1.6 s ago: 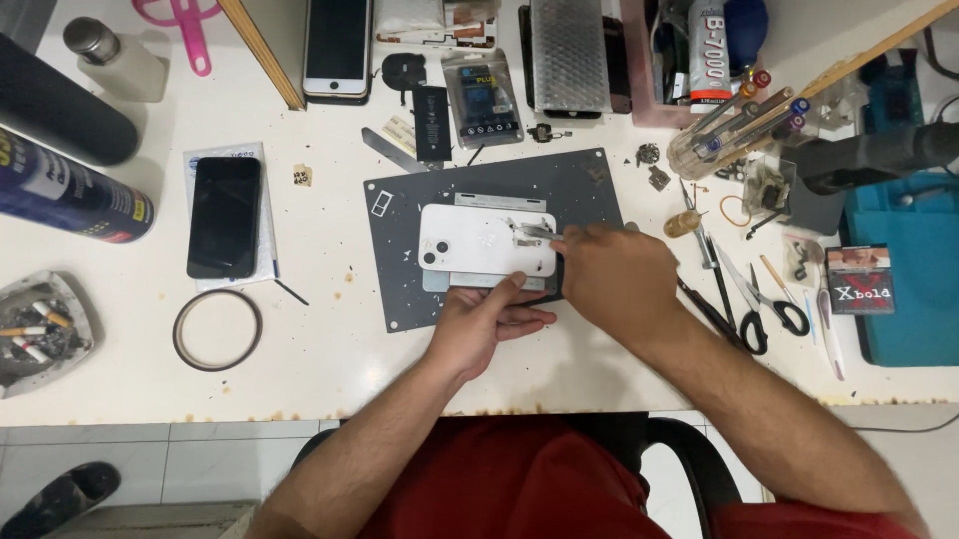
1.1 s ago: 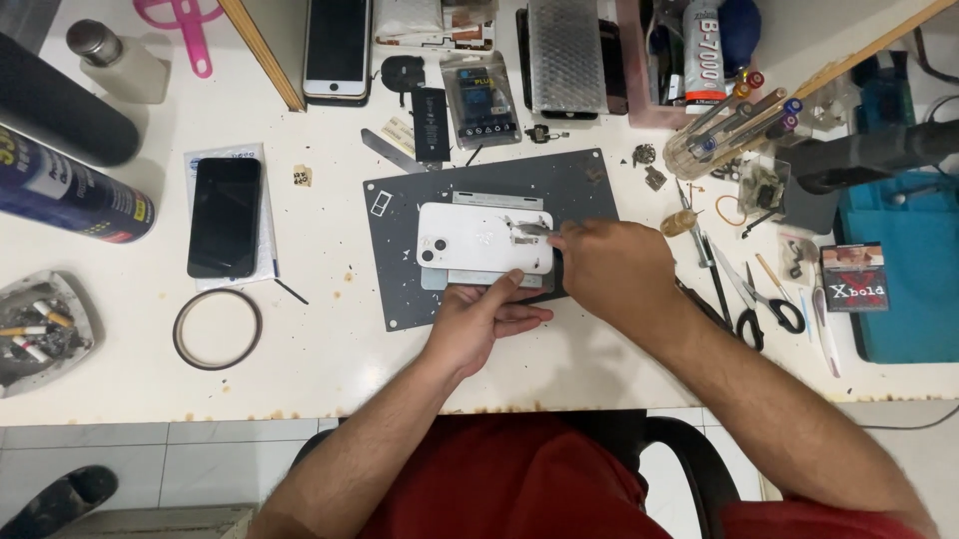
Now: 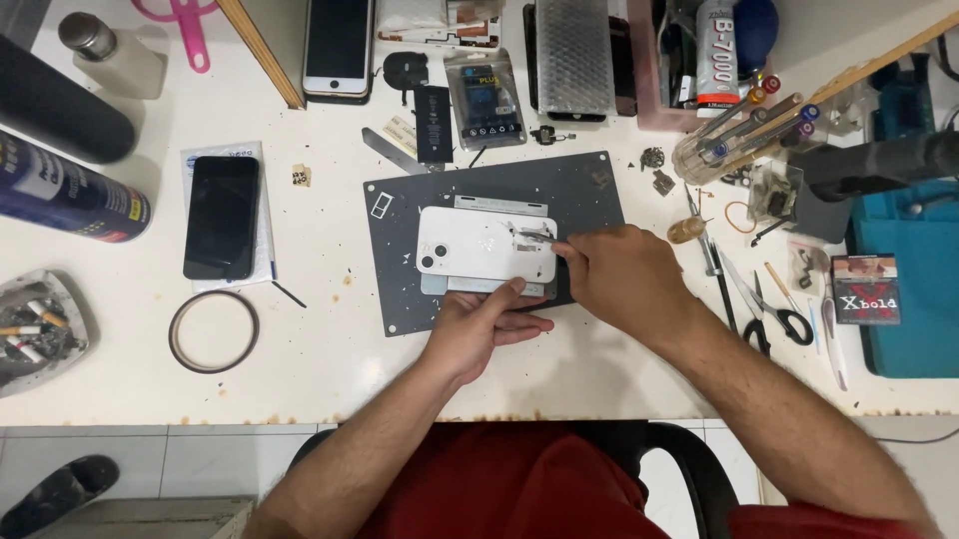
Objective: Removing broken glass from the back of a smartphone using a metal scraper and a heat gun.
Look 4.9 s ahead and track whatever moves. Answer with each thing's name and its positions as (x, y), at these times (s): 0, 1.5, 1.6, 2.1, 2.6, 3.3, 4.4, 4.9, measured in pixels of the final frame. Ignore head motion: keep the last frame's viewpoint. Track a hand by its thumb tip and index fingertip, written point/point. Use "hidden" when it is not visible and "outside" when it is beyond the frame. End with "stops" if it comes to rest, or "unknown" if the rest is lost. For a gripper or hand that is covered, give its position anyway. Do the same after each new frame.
right hand: (566, 246)/(573, 242) (579, 245)/(578, 233) (579, 246)/(579, 237) (572, 238)/(578, 232) (575, 247)/(580, 242) (570, 246)/(578, 239) (571, 229)/(578, 222) (576, 237)/(580, 229)

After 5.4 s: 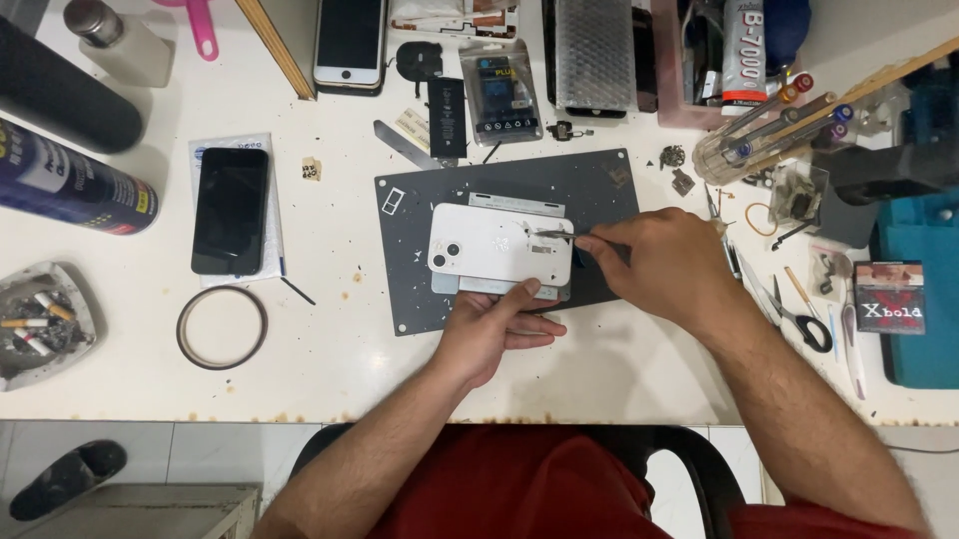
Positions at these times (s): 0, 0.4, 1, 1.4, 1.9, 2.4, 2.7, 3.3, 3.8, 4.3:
metal scraper blade: (581, 237) (580, 233) (578, 238) (578, 239) (581, 241) (581, 238) (588, 199) (589, 237) (596, 279) (586, 288)
left hand: (539, 283)/(547, 296) (538, 282)/(547, 296) (540, 280)/(549, 295) (540, 282)/(547, 293) (539, 283)/(548, 294) (539, 282)/(546, 291) (530, 279)/(536, 294) (501, 256)/(494, 264) (496, 276)/(475, 245) (489, 290)/(465, 232)
right hand: (596, 242)/(598, 233) (587, 237)/(594, 226) (592, 241)/(599, 235) (584, 241)/(593, 233) (586, 247)/(595, 240) (583, 240)/(596, 232) (569, 200)/(582, 199) (565, 250)/(580, 286) (612, 298)/(601, 276) (608, 316)/(595, 300)

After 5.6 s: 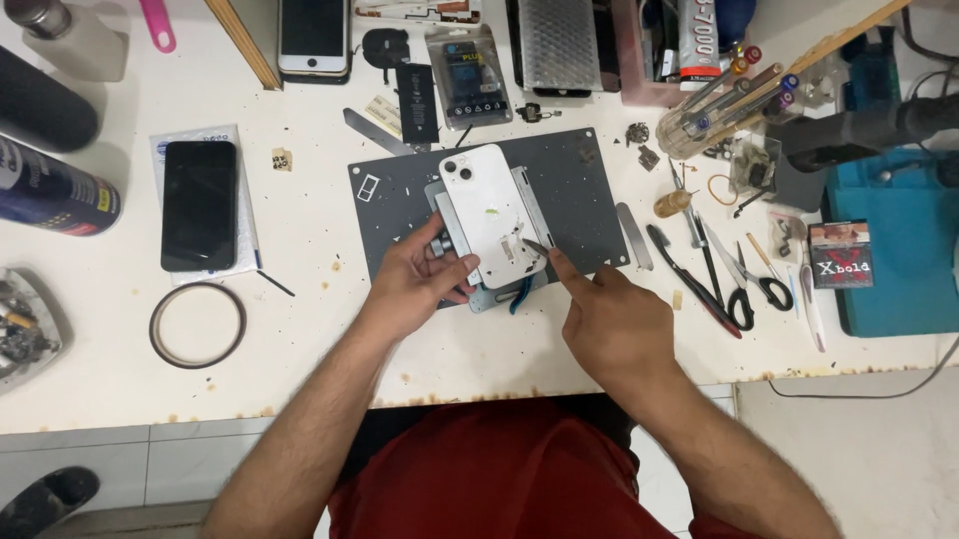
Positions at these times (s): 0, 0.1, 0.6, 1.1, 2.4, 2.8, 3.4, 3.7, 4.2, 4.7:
metal scraper blade: (560, 260) (561, 259) (631, 222) (564, 301) (486, 326) (494, 340) (624, 283) (690, 255) (664, 257) (652, 388)
left hand: (475, 265)/(447, 220) (473, 266)/(446, 220) (469, 256)/(434, 220) (564, 317)/(556, 308) (667, 396)/(651, 369) (656, 412)/(658, 387) (639, 368)/(621, 376) (429, 270)/(408, 252) (433, 270)/(429, 270) (461, 283)/(452, 310)
right hand: (586, 291)/(568, 270) (588, 283)/(571, 273) (599, 262)/(594, 264) (662, 280)/(589, 351) (609, 316)/(548, 348) (645, 312)/(554, 354) (668, 336)/(563, 372) (640, 285)/(641, 293) (678, 266)/(619, 289) (815, 344)/(686, 442)

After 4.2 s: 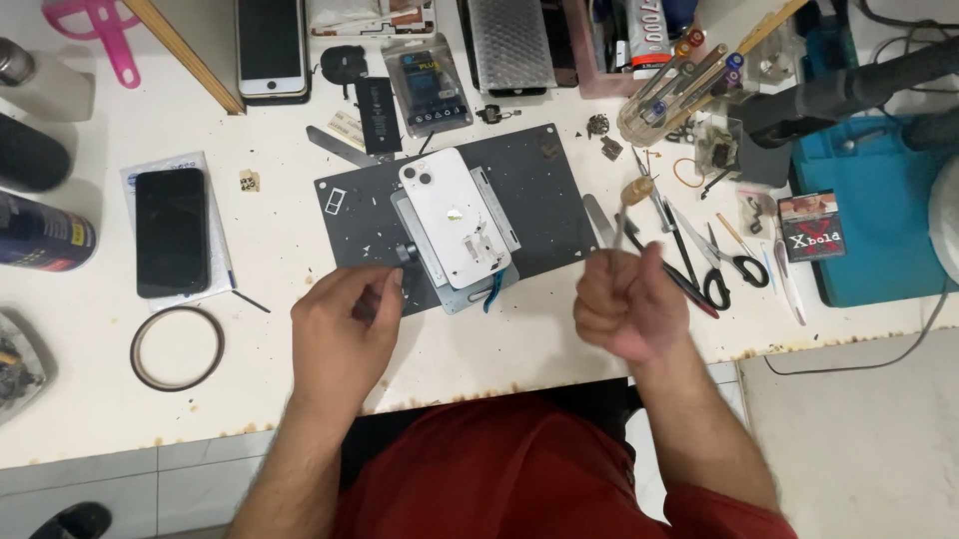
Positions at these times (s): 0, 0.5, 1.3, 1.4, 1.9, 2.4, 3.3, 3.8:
metal scraper blade: (619, 243) (602, 372) (533, 238) (524, 239) (525, 248) stops
left hand: (393, 275)/(390, 276) (421, 285)/(415, 313) (436, 275)/(392, 240) (442, 274)/(405, 238) (445, 274)/(409, 229) stops
right hand: (634, 250)/(579, 278) (759, 314)/(634, 422) (552, 251)/(540, 225) (545, 250)/(529, 231) (552, 266)/(535, 258) (557, 270)/(541, 259) (556, 270)/(539, 259) (549, 267)/(535, 260)

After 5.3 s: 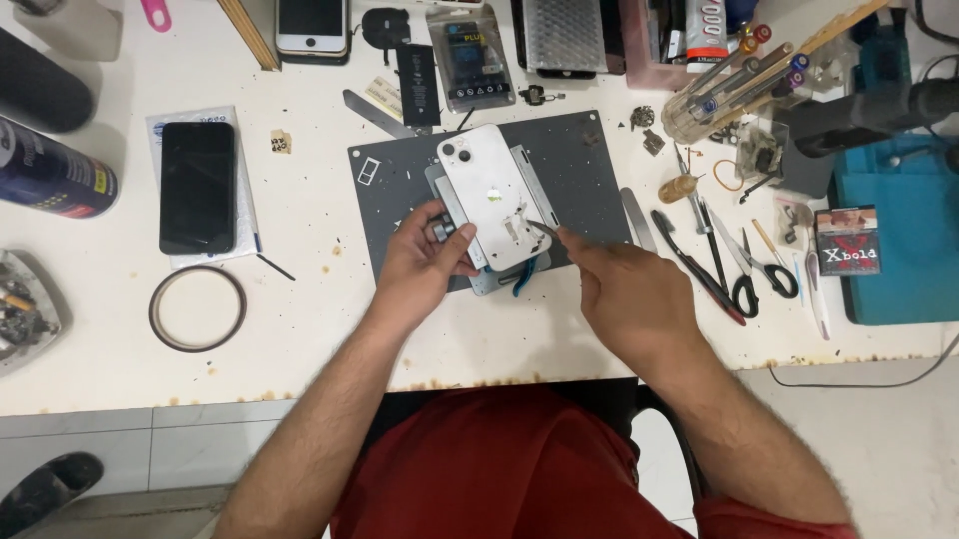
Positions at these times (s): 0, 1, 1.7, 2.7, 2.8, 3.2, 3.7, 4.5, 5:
metal scraper blade: (563, 237) (560, 232) (553, 228) (567, 234) (567, 235) (563, 239) (583, 223) (564, 223) (565, 221)
left hand: (467, 231)/(455, 213) (468, 229)/(456, 206) (468, 228)/(457, 206) (465, 229)/(441, 200) (467, 232)/(440, 200) (470, 234)/(450, 198) (471, 235)/(452, 218) (493, 240)/(467, 229) (494, 238)/(468, 224)
right hand: (588, 263)/(571, 249) (591, 252)/(577, 243) (580, 248)/(566, 236) (589, 261)/(577, 250) (590, 261)/(577, 247) (583, 271)/(567, 244) (605, 257)/(593, 222) (583, 250)/(570, 230) (585, 251)/(571, 226)

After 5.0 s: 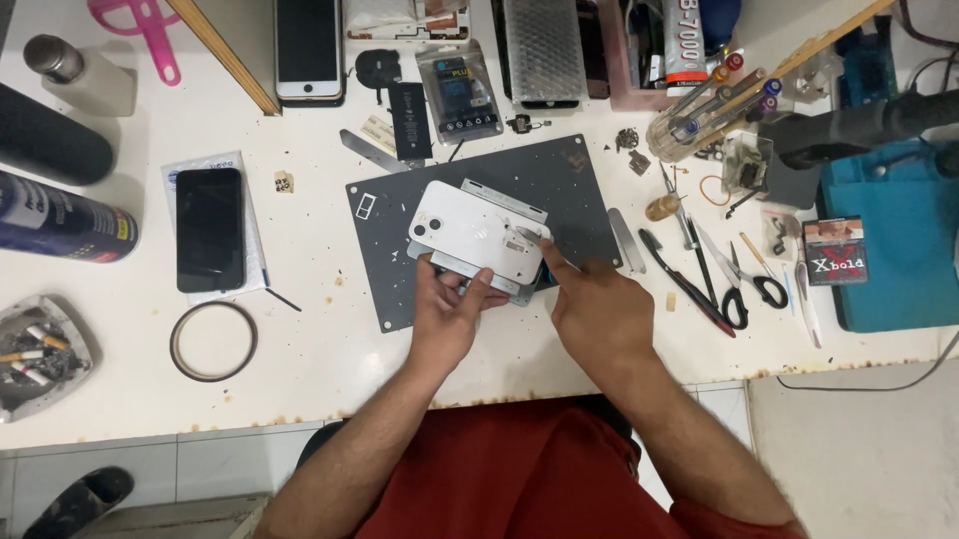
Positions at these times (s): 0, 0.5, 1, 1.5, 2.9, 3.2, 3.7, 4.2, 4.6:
metal scraper blade: (551, 250) (554, 249) (558, 253) (553, 248) (553, 245) (556, 248) (654, 260) (659, 295) (659, 295)
left hand: (485, 269)/(461, 255) (485, 268)/(462, 256) (483, 272)/(461, 260) (483, 272)/(461, 261) (483, 269)/(460, 257) (484, 268)/(460, 255) (447, 324)/(435, 289) (405, 335)/(395, 323) (409, 350)/(353, 307)
right hand: (571, 279)/(559, 254) (573, 280)/(562, 256) (572, 283)/(556, 252) (577, 273)/(561, 248) (576, 270)/(559, 243) (571, 278)/(552, 243) (660, 276)/(655, 272) (671, 265)/(678, 268) outside

